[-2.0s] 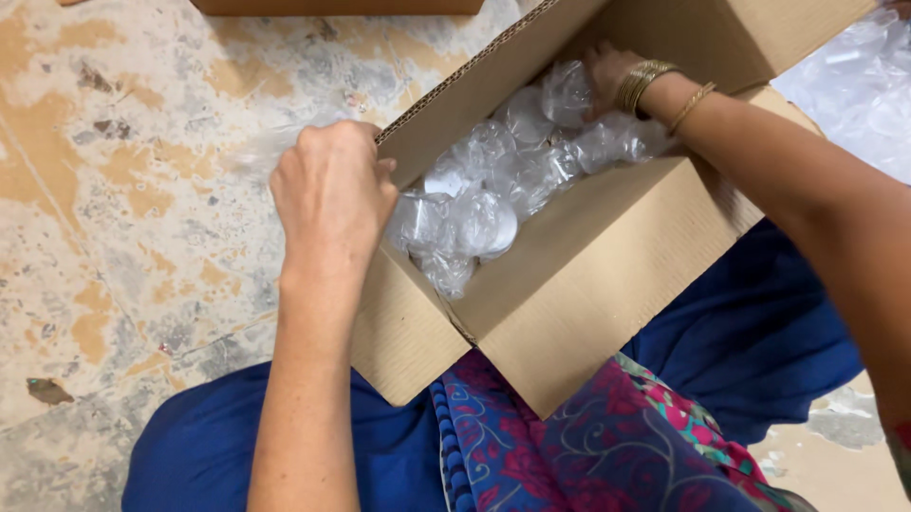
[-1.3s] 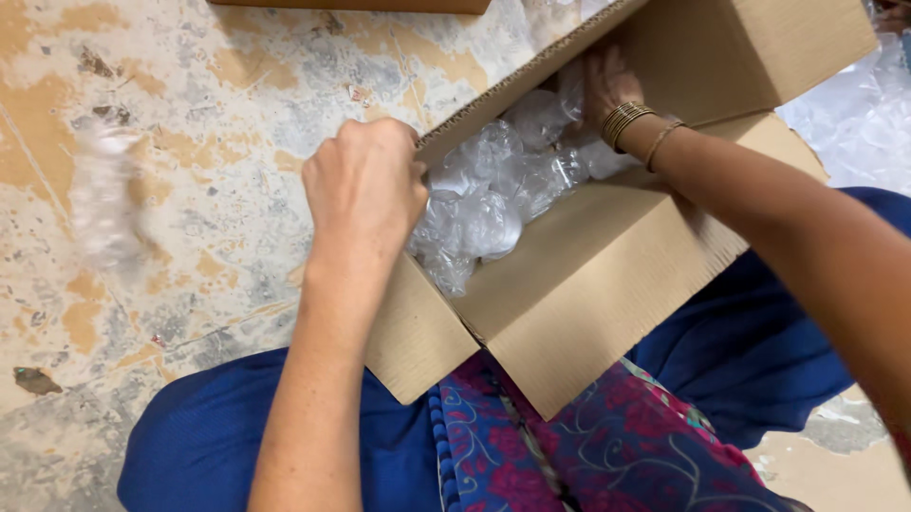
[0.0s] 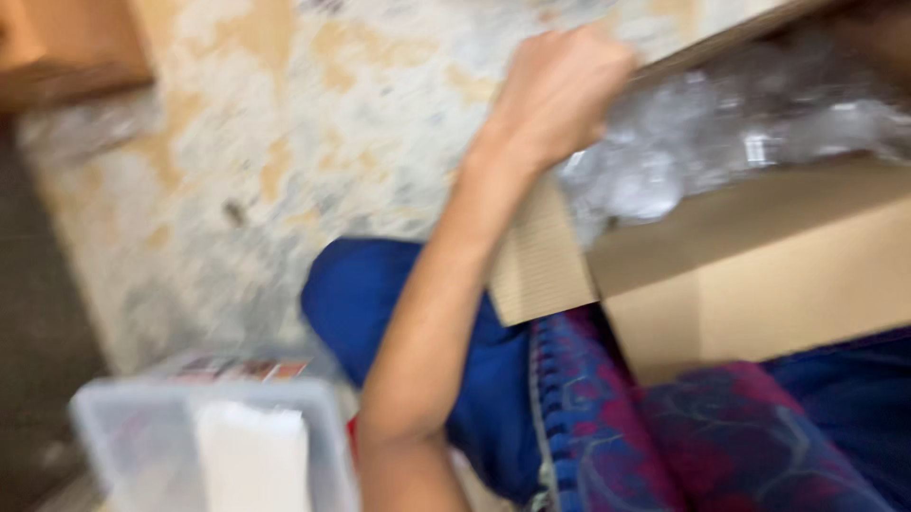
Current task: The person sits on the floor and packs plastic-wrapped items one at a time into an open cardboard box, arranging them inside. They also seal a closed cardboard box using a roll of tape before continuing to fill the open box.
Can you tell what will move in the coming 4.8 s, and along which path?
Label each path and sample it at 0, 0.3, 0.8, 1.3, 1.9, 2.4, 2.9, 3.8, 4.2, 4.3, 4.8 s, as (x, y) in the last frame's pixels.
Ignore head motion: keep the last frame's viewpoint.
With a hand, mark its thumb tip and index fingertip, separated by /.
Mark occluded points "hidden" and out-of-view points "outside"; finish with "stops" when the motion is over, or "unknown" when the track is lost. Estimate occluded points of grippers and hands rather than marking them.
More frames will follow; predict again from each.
open cardboard box: (726, 199) (768, 173) (783, 168) (781, 168) (795, 154) (795, 181) (791, 172) (779, 158) (789, 162) (789, 162) (802, 163)
plastic-wrapped clear round containers: hidden (863, 61) (852, 49) (852, 47) (794, 75) (831, 86) (829, 80) (810, 79) stops
plastic-wrapped clear round containers: (862, 135) (862, 135) (862, 135) (862, 135) (862, 135) (862, 135) (849, 134) (831, 132) (805, 145) (806, 145) (836, 138)
left hand: (583, 102)/(595, 89) (590, 100)/(587, 87) (593, 103)/(594, 100) (595, 105)/(594, 103) (599, 95)/(603, 82) (601, 99)/(608, 78) (598, 91)/(605, 68) (600, 84)/(613, 51) (601, 90)/(612, 53) (602, 88)/(613, 53) (609, 94)/(624, 55)
right hand: (864, 60)/(866, 38) (871, 65)/(884, 57) (782, 73)/(803, 8) (818, 85)/(832, 31) (748, 118)/(801, 26) (704, 207)/(667, 147) (712, 156)/(737, 58) (760, 194)/(705, 172) (768, 194)/(710, 177) (769, 191)/(714, 164) (744, 185)/(710, 159)

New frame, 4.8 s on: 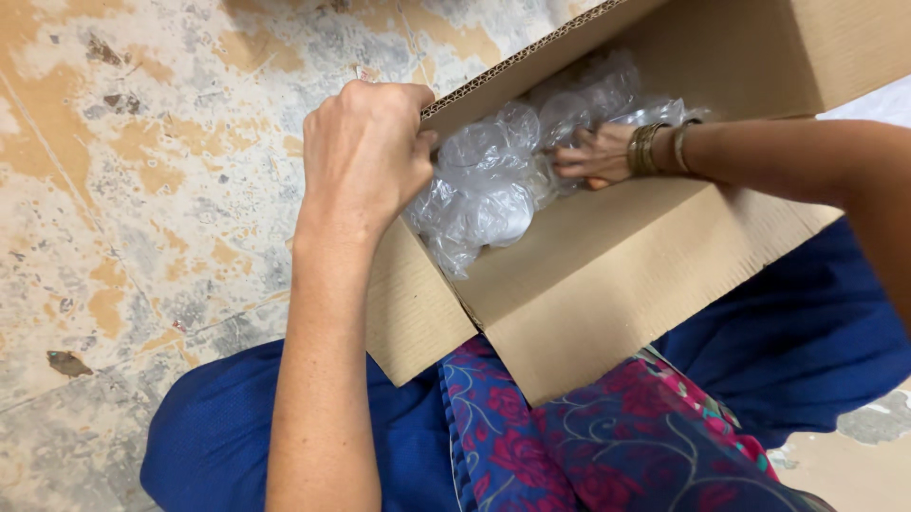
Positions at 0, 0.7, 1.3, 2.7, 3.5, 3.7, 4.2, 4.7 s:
plastic-wrapped clear round containers: (591, 94) (591, 94) (591, 94) (591, 94) (569, 104) (572, 111) stops
plastic-wrapped clear round containers: (626, 131) (639, 129) (625, 152) (642, 149) (621, 164) (625, 180) (636, 137) (640, 138)
left hand: (426, 140)/(426, 104) (421, 124)/(425, 97) (424, 123)/(421, 99) (424, 124)/(428, 92) (424, 123)/(424, 89) (423, 124)/(424, 94) (423, 119)/(418, 101) (419, 143)/(427, 127)
right hand: (581, 182)/(548, 167) (537, 189)/(536, 154) (542, 166)/(547, 176) (592, 143)/(606, 113) (573, 139)/(592, 98) (595, 208)/(567, 152) (628, 139)/(613, 110) (605, 122)/(602, 100)

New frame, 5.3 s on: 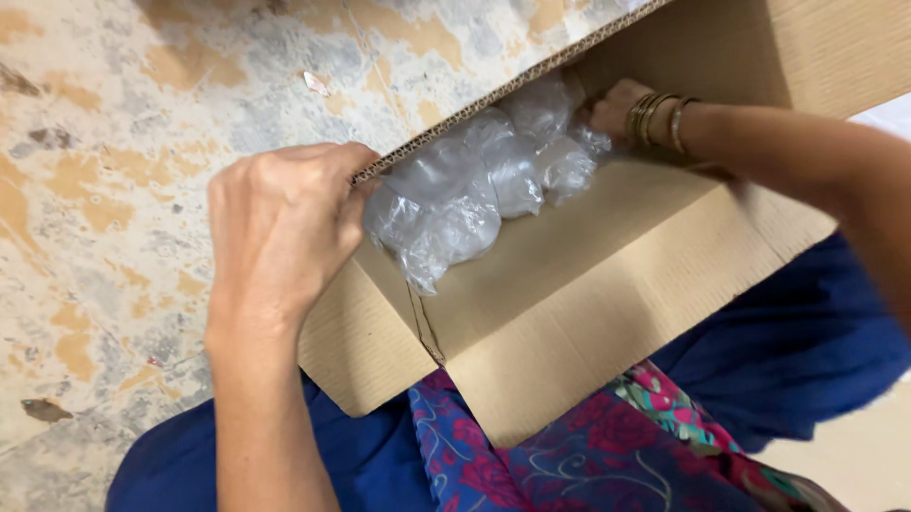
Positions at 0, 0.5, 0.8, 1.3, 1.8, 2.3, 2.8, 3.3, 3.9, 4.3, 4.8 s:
open cardboard box: (569, 192) (567, 206) (569, 205) (563, 210) (562, 208) (559, 210) (558, 206) (554, 214) (560, 200) (547, 213) (554, 204)
plastic-wrapped clear round containers: (595, 135) (598, 218) (598, 218) (598, 218) (606, 143) (604, 96) (601, 111) (604, 105) (601, 90) (593, 97) (586, 97)
left hand: (363, 187)/(366, 164) (378, 160)/(377, 141) (376, 156)/(373, 129) (375, 153)/(371, 124) (374, 158)/(371, 131) (373, 161)/(374, 135) (379, 163)/(382, 145) (368, 158)/(370, 136) (369, 170)/(370, 157) (362, 177)/(373, 179) (366, 169)/(375, 163)
right hand: (606, 133)/(594, 122) (525, 166)/(510, 105) (487, 186)/(492, 116) (521, 207)/(501, 118) (553, 140)/(575, 26) (575, 118)/(584, 17) (594, 100)/(570, 26) (618, 98)/(599, 43) (617, 121)/(579, 53) (588, 111)/(573, 67) (581, 112)/(555, 66)

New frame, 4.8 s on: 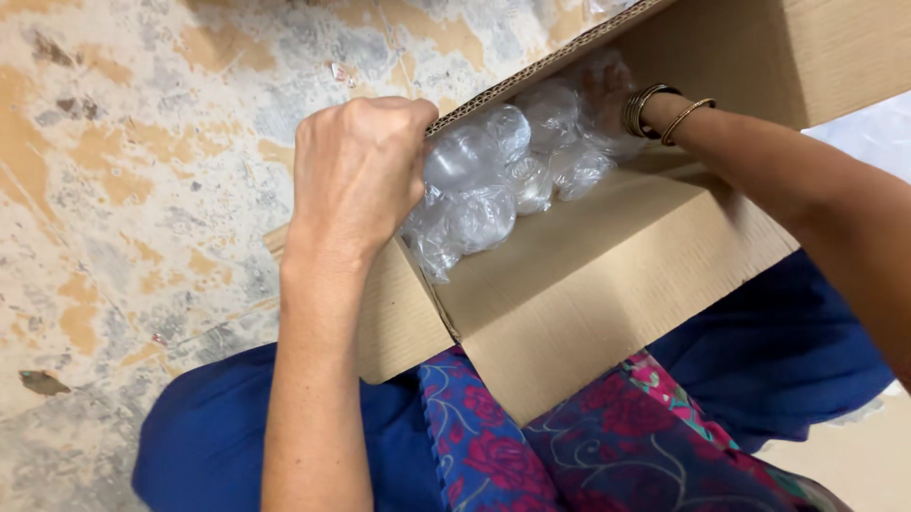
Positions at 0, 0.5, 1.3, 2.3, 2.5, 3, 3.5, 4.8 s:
plastic-wrapped clear round containers: (605, 100) (598, 93) (597, 138) stops
plastic-wrapped white-lidded containers: (470, 223) (470, 223) (464, 235) (464, 227) (445, 244) (452, 247) stops
left hand: (407, 143)/(417, 137) (409, 127)/(417, 111) (417, 127)/(416, 103) (415, 123)/(415, 114) (418, 129)/(411, 114) (419, 126)/(414, 115) (418, 125)/(416, 111) (418, 136)/(416, 127)
right hand: (595, 117)/(572, 72) (572, 137)/(564, 105) (464, 232)/(466, 189) (443, 224)/(437, 150) (393, 245)/(395, 168) (474, 205)/(480, 178) (487, 149)/(488, 91) (494, 161)/(507, 131)

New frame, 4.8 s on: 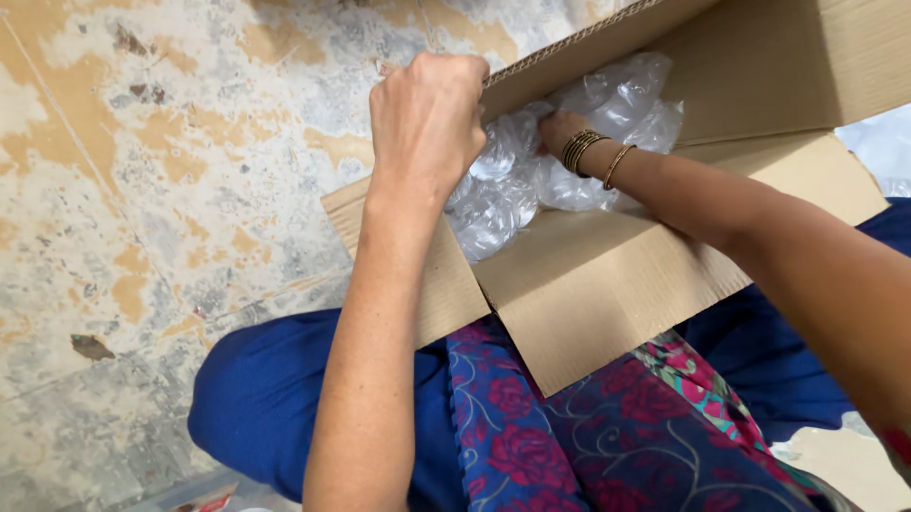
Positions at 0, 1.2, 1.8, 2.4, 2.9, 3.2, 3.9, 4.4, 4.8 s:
plastic-wrapped white-lidded containers: (491, 216) (491, 216) (491, 216) (492, 230) (501, 230) (492, 234) (506, 216) stops
right hand: (526, 153)/(540, 125) (519, 156)/(537, 89) (535, 141)/(554, 129) (521, 247)/(479, 211) (488, 225)/(486, 204) (465, 230)/(478, 200) (515, 188)/(519, 174) (553, 192)/(536, 162) (592, 89)/(600, 61)

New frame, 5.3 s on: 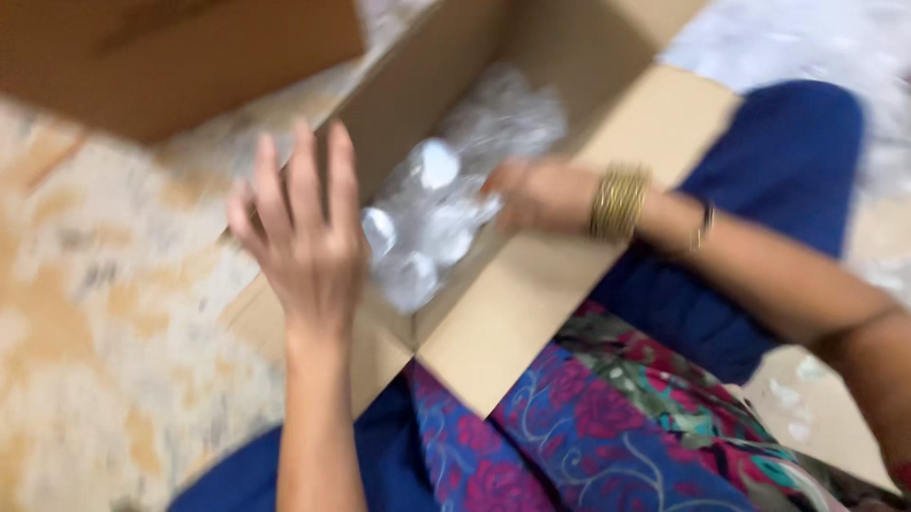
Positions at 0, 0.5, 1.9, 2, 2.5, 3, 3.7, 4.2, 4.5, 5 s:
open cardboard box: (470, 192) (413, 90) (410, 148) (410, 148) (410, 148) (410, 148) (410, 148) (410, 148) (410, 148) (340, 196)
clear plastic-wrapped item: hidden hidden (379, 194) (410, 181) (395, 175) (395, 175) (395, 175) (395, 175) hidden hidden
clear plastic-wrapped item: hidden hidden (662, 148) (686, 136) (354, 246) (490, 221) (490, 221) hidden hidden hidden
clear plastic-wrapped item: hidden hidden hidden hidden (594, 156) (884, 97) (789, 186) (390, 235) (439, 253) (439, 253)
clear plastic-wrapped item: hidden hidden hidden hidden hidden hidden hidden (674, 245) (654, 101) (358, 203)
left hand: (350, 190)/(343, 147) (468, 290)/(428, 238) (387, 221)/(304, 219) (480, 226)/(384, 191) (359, 245)/(268, 254) (595, 244)/(509, 179) (633, 266)/(556, 179) (350, 255)/(260, 261) (458, 262)/(388, 243) (399, 333)/(367, 318)
right hand: (501, 224)/(476, 196) (772, 201)/(780, 186) (638, 162)/(668, 140) (675, 144)/(700, 123) (546, 190)/(558, 146) (591, 245)/(610, 191) (635, 213)/(639, 170) (636, 235)/(647, 219) (681, 121)/(714, 73) (594, 35)/(581, 11)

